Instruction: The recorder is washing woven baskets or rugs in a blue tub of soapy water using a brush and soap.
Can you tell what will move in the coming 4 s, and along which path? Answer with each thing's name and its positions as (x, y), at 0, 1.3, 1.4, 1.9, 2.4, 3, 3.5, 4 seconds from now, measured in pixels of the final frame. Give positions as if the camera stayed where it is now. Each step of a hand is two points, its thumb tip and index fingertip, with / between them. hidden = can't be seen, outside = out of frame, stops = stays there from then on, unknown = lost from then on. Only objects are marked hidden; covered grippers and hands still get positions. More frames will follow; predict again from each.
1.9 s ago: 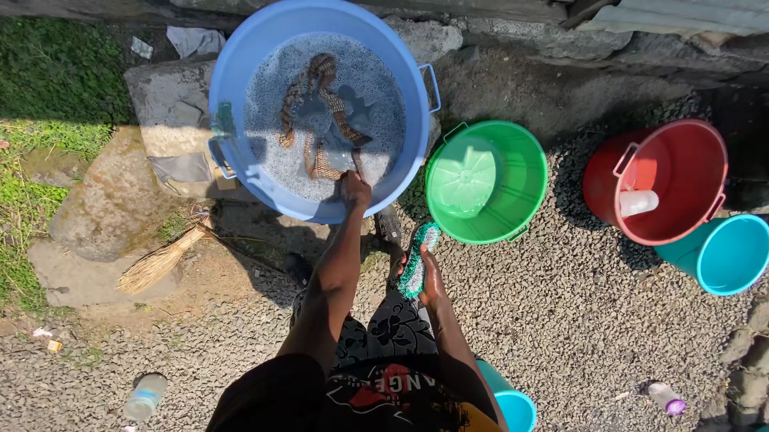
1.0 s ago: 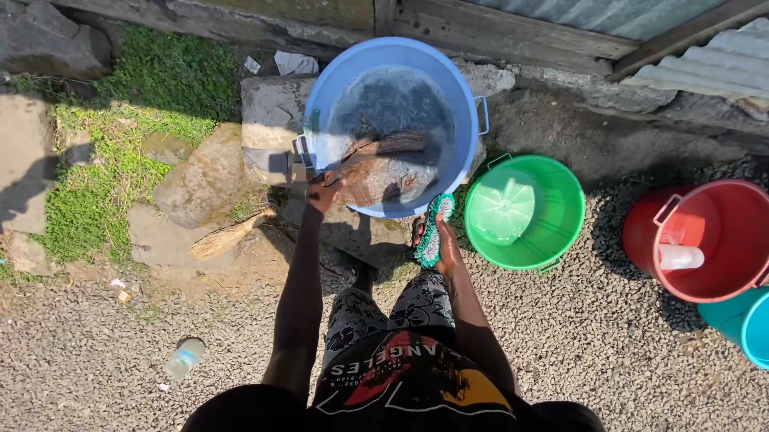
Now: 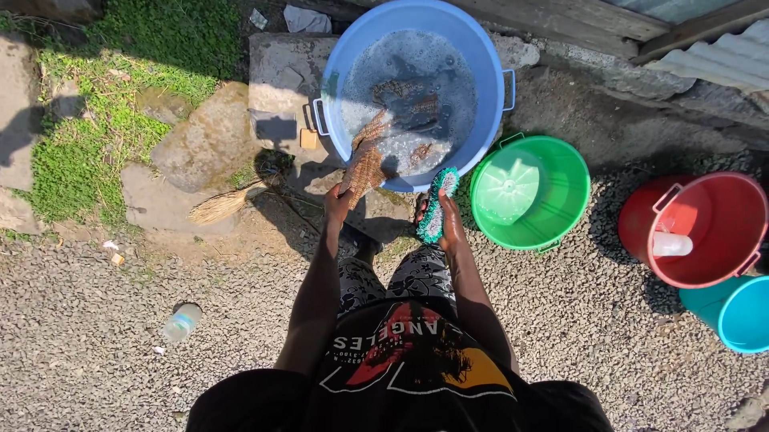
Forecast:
brown woven mat: (370, 154) (372, 148) (370, 148) (383, 112) (381, 131) (378, 130) (398, 121) (402, 115)
green and white scrub brush: (437, 205) (427, 193) (423, 193) (440, 182) (443, 170) (402, 123) (384, 121) hidden
left hand: (354, 186)/(350, 181) (361, 190)/(358, 187) (360, 189)/(357, 186) (413, 124)/(405, 111) (351, 156)/(345, 150) (351, 161)/(347, 155) (378, 158)/(368, 143) (373, 149)/(370, 150)
right hand: (440, 191)/(442, 195) (426, 178)/(432, 180) (420, 178)/(427, 180) (453, 170)/(451, 172) (451, 155)/(447, 154) (398, 136)/(414, 114) (392, 137)/(394, 111) (392, 165)/(395, 166)

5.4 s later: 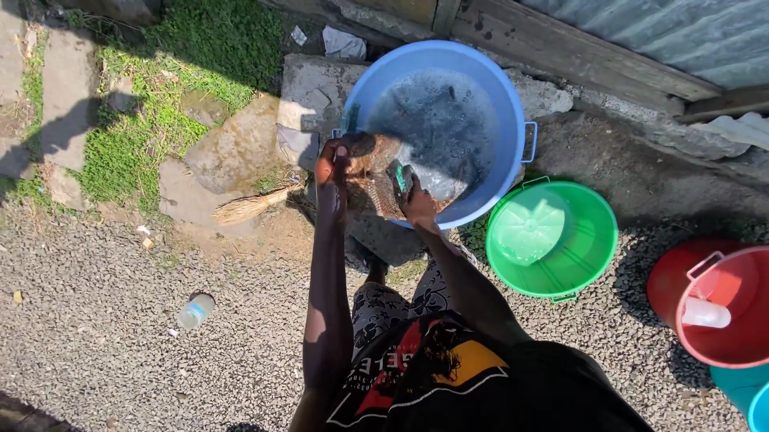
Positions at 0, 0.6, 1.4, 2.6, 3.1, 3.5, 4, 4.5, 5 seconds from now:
brown woven mat: (373, 175) (382, 190) (365, 179) (417, 181) (435, 188) (437, 195) (405, 200) (389, 216) (386, 210)
green and white scrub brush: (401, 180) (405, 191) (433, 196) (331, 162) (320, 133) (334, 137) (302, 133) stops
left hand: (340, 157)/(350, 153) (358, 153)/(367, 148) (329, 153)/(339, 152) (412, 236)/(419, 230) (424, 259)/(425, 252) (421, 268)/(421, 261) (402, 259)/(402, 254) (384, 267)/(391, 251) (347, 261)/(350, 250)
right hand: (400, 196)/(412, 178) (408, 199)/(414, 179) (437, 186)/(445, 177) (340, 158)/(336, 169) (337, 130)/(334, 133) (357, 135)/(355, 139) (332, 189)/(332, 188) (382, 192)/(391, 184) (417, 164)/(416, 160)

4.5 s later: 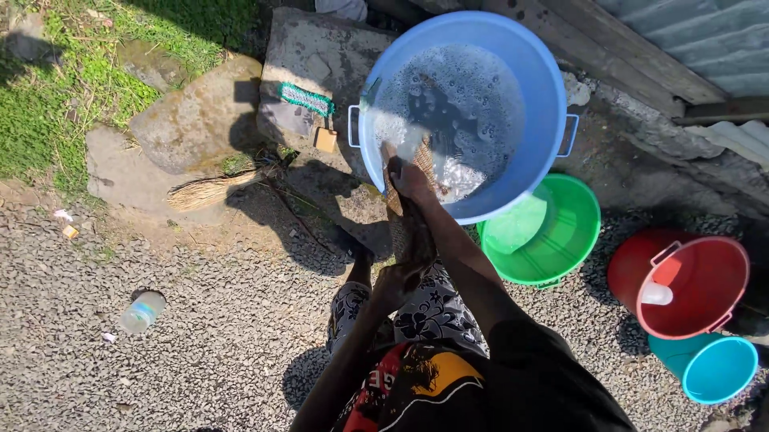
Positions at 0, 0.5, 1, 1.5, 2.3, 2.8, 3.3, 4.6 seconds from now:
brown woven mat: (410, 210) (413, 208) (465, 191) (490, 188) (472, 180) (446, 189) (436, 181) (425, 187)
left hand: (418, 277)/(427, 260) (387, 280)/(391, 267) (331, 192)/(340, 180) (341, 213)/(342, 201) (438, 192)/(433, 182) (426, 198)/(425, 178) (419, 179)/(423, 178) (419, 160)/(421, 152)
right hand: (392, 175)/(400, 166) (437, 148)/(436, 143) (608, 155)/(601, 146) (604, 206)/(601, 195) (447, 242)/(453, 224) (499, 220)/(457, 201) (435, 222)/(444, 204) (454, 163)/(452, 171)

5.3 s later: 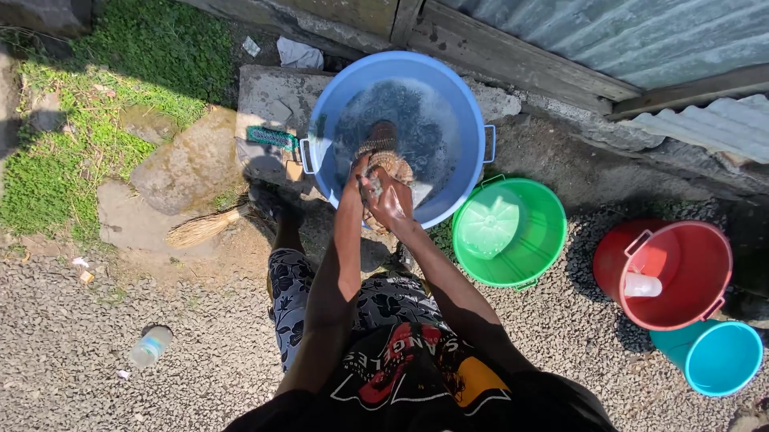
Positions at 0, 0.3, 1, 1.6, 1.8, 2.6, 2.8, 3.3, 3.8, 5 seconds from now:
brown woven mat: (384, 162) (373, 131) (377, 165) (389, 175) (383, 169) (406, 185) (386, 178) (383, 177) (393, 151) (377, 154)
left hand: (377, 145)/(386, 150) (370, 144)/(372, 144) (377, 161)/(388, 165) (380, 163)/(389, 164) (382, 164)/(382, 159) (386, 147)/(391, 150) (386, 147)/(379, 135) (373, 145)/(386, 149) (381, 140)/(381, 130) (376, 151)/(383, 143)
right hand: (360, 187)/(372, 177) (378, 148)/(402, 147) (384, 153)/(400, 133) (368, 198)/(379, 191) (404, 159)/(403, 170) (378, 181)/(386, 178) (398, 141)/(407, 141) (383, 180)/(388, 161) (405, 121)/(415, 127) (384, 173)/(387, 174)

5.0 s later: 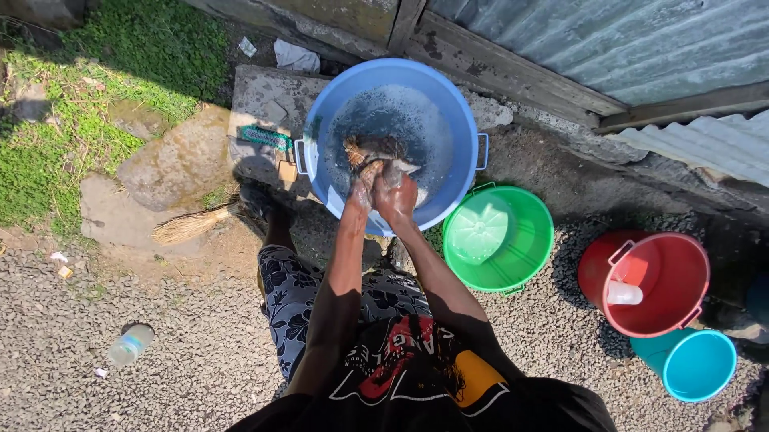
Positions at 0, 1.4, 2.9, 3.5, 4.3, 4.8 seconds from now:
brown woven mat: (373, 156) (390, 161) (378, 156) (386, 177) (392, 160) (389, 179)
left hand: (371, 153)/(377, 145) (394, 171)/(397, 157) (375, 160)/(373, 155) (369, 193)/(389, 164) (411, 172)/(413, 162) (379, 170)/(389, 151)
right hand: (379, 175)/(382, 176) (397, 139)/(387, 142) (368, 167)/(380, 142) (361, 214)/(374, 208) (401, 135)/(400, 132) (376, 177)/(385, 183)

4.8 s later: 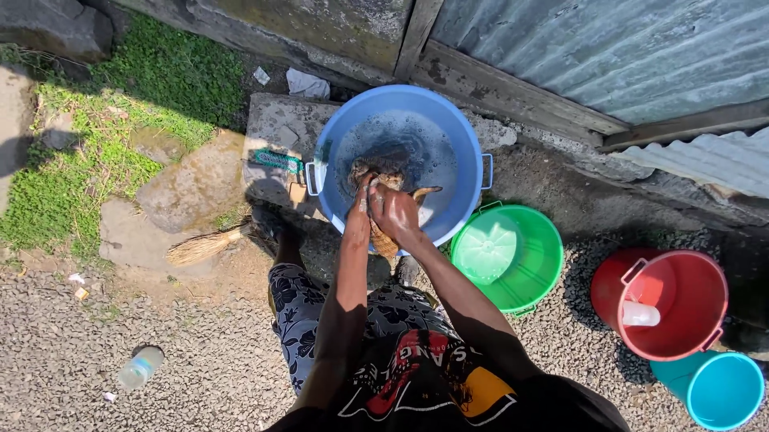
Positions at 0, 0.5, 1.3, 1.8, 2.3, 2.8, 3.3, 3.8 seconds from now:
brown woven mat: (384, 192) (393, 190) (395, 183) (381, 199) (380, 209) (387, 196) (395, 205) (417, 204)
left hand: (375, 183)/(385, 166) (377, 177)/(389, 174) (389, 185)/(391, 179) (371, 163)/(388, 164) (380, 171)/(374, 167) (372, 177)/(366, 172) (344, 199)/(348, 188) (382, 209)/(374, 198)
right hand: (372, 190)/(381, 197) (399, 168)/(399, 164) (404, 155)/(402, 156) (370, 203)/(380, 187) (386, 184)/(389, 187) (414, 183)/(417, 191) (425, 204)/(431, 209) (449, 191)/(460, 187)

